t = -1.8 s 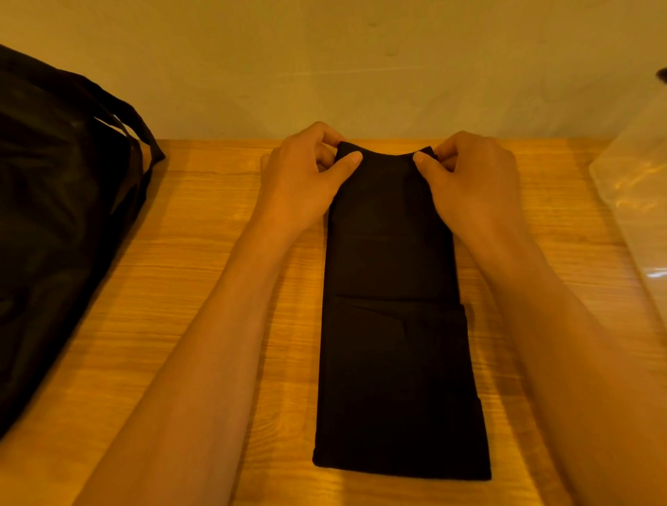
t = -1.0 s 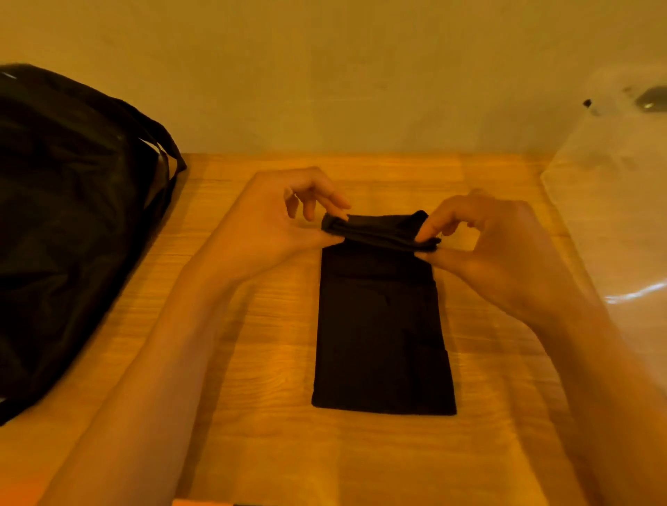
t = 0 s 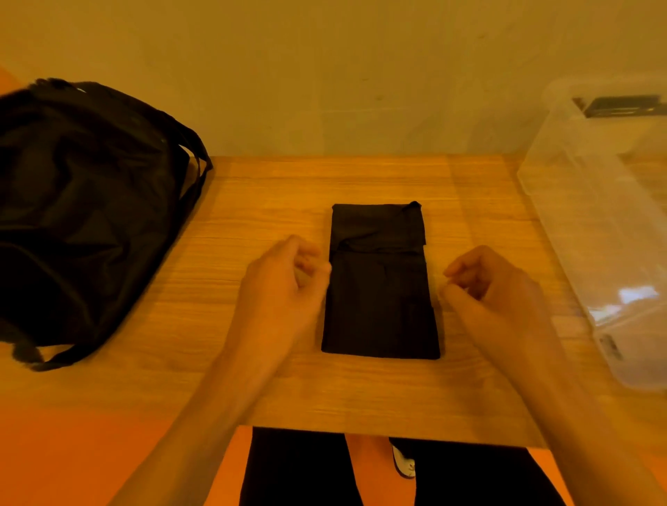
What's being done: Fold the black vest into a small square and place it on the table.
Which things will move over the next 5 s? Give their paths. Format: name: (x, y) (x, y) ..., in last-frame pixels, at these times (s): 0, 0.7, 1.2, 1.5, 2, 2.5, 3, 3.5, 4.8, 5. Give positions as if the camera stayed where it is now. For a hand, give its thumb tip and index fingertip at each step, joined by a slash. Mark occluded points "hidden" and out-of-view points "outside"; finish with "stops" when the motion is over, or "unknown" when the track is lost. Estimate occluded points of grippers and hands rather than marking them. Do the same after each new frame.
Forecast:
black vest: (379, 282) (379, 284) (380, 289) (379, 291) (380, 288) (381, 285) (381, 286) (380, 288) (379, 294) (380, 295)
left hand: (326, 262)/(324, 250) (335, 316)/(331, 321) (333, 318)/(330, 336) (336, 315)/(327, 343) (344, 277)/(330, 280) (345, 257)/(337, 254) (351, 289)/(333, 280) (354, 271)/(354, 271) (350, 311)/(332, 293) (352, 318)/(327, 302)
right hand: (441, 283)/(445, 272) (419, 308)/(439, 290) (420, 315)/(445, 286) (419, 317)/(440, 290) (416, 281)/(434, 259) (417, 267)/(430, 247) (413, 271)/(428, 257) (390, 273)/(402, 273) (412, 308)/(427, 271) (410, 319)/(427, 282)

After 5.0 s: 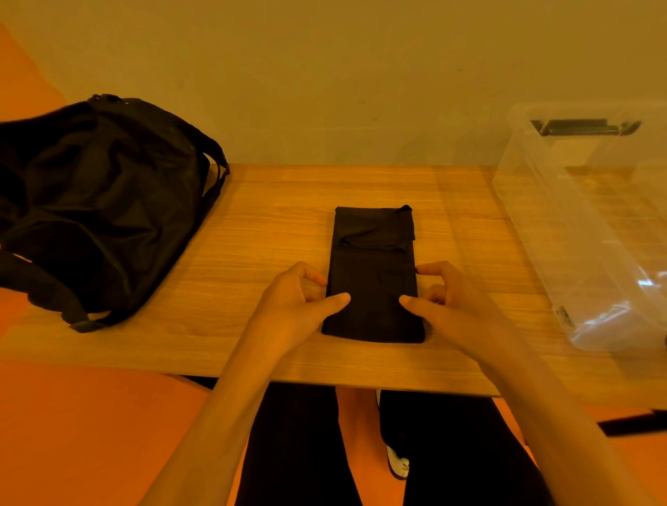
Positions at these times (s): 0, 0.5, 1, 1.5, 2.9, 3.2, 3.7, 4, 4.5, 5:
left hand: (350, 291)/(328, 280) (340, 305)/(326, 298) (370, 312)/(365, 270) (346, 251)/(353, 224) (341, 234)/(342, 232) (344, 247)/(343, 232) (343, 239)/(344, 236) (344, 255)/(344, 252) (367, 224)/(366, 221) (373, 241)/(365, 204)
right hand: (398, 292)/(413, 265) (397, 314)/(416, 274) (384, 311)/(390, 270) (397, 250)/(410, 219) (408, 246)/(410, 236) (408, 251)/(409, 240) (409, 245)/(407, 240) (413, 257)/(410, 253) (404, 267)/(402, 263) (394, 235)/(400, 209)

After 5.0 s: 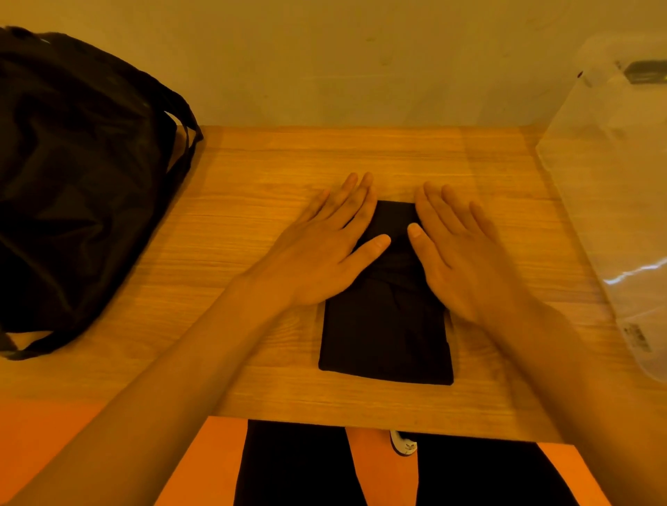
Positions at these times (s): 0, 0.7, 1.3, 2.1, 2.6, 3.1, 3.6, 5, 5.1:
black vest: (388, 292) (385, 295) (387, 293) (388, 293) (388, 293) (383, 302) (373, 320) (375, 327) (375, 329)
left hand: (388, 236)/(376, 181) (336, 212)/(356, 196) (341, 204)/(340, 212) (385, 226)/(379, 169) (347, 291)/(337, 216) (349, 413)/(349, 349) (336, 430)/(346, 376) (325, 282)/(322, 284) (324, 283)/(317, 287)
right hand: (416, 227)/(420, 187) (352, 255)/(354, 200) (350, 277)/(343, 221) (433, 220)/(426, 184) (424, 289)/(430, 221) (424, 402)/(416, 347) (421, 439)/(408, 373) (400, 274)/(400, 269) (401, 272)/(402, 270)

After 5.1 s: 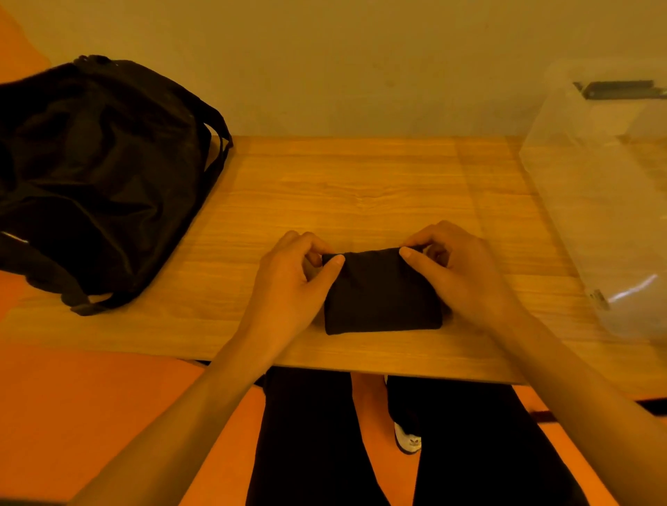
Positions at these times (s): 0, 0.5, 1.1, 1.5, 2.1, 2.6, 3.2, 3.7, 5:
black vest: (380, 292) (378, 292) (376, 297) (376, 297) (376, 297) (376, 297) (376, 297) (376, 297) (397, 308)
left hand: (338, 256)/(333, 258) (387, 296)/(372, 238) (380, 307)/(357, 243) (352, 288)/(323, 234) (379, 302)/(362, 239) (367, 294)/(357, 242) (345, 295)/(310, 230) (333, 296)/(322, 241) (376, 247)/(383, 231)
right hand: (402, 248)/(403, 246) (385, 276)/(378, 245) (389, 296)/(389, 243) (400, 299)/(408, 237) (377, 284)/(378, 236) (366, 306)/(377, 238) (406, 316)/(416, 229) (390, 320)/(395, 238) (421, 301)/(427, 262)

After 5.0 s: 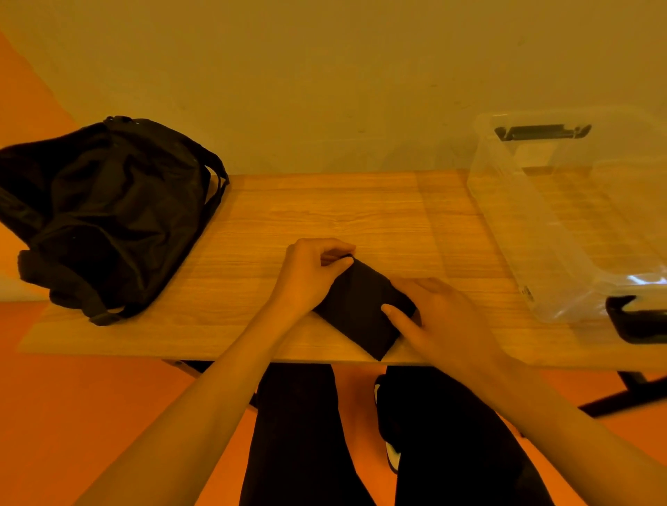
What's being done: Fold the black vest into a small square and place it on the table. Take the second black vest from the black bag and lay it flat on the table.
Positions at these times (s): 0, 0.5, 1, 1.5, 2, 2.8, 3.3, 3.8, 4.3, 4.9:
black vest: (365, 307) (365, 309) (366, 303) (409, 264) (435, 196) (450, 193) (450, 193) (443, 190) stops
left hand: (348, 259)/(354, 246) (357, 253)/(361, 250) (347, 327)/(346, 284) (379, 275)/(377, 235) (421, 207)/(420, 185) (452, 182)/(462, 168) (455, 183)/(458, 168) (376, 206)/(369, 183) (234, 219)/(220, 187) (3, 256)/outside
right hand: (383, 299)/(389, 270) (383, 309)/(392, 278) (359, 354)/(361, 302) (387, 295)/(406, 260) (415, 213)/(433, 189) (422, 219)/(449, 182) (423, 230)/(449, 193) (389, 251)/(407, 203) (278, 226)/(301, 177) (45, 185)/(64, 148)

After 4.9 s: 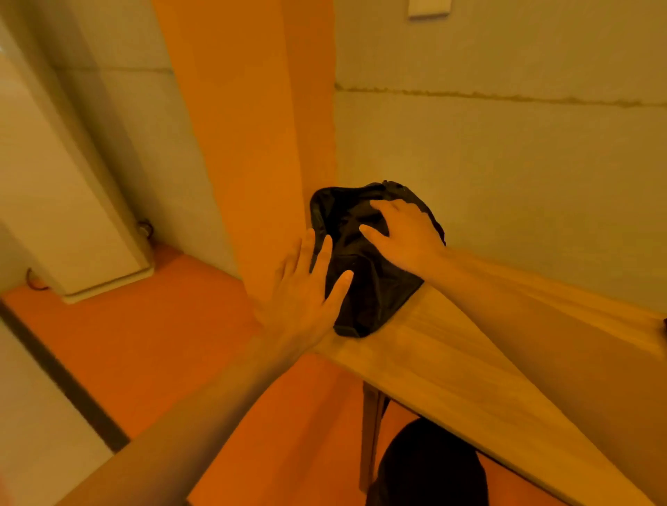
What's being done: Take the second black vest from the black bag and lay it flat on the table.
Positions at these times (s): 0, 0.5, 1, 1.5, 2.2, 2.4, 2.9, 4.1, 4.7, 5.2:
black vest: hidden (371, 224) (398, 182) (392, 228) (495, 137) (603, 147) outside (587, 341) (569, 383) (601, 394)
left hand: (348, 271)/(327, 234) (352, 278)/(339, 246) (365, 229)/(343, 201) (384, 263)/(362, 223) (391, 266)/(363, 225) (414, 235)/(378, 219) (577, 273)/(567, 249) (578, 227)/(587, 256) (575, 287)/(584, 305) (556, 273)/(608, 321)
right hand: (363, 225)/(375, 202) (373, 204)/(372, 205) (453, 37)/(447, 45) (402, 249)/(414, 223) (644, 5)/(662, 11) outside outside outside (621, 303)/(608, 305) (644, 308)/(636, 266)

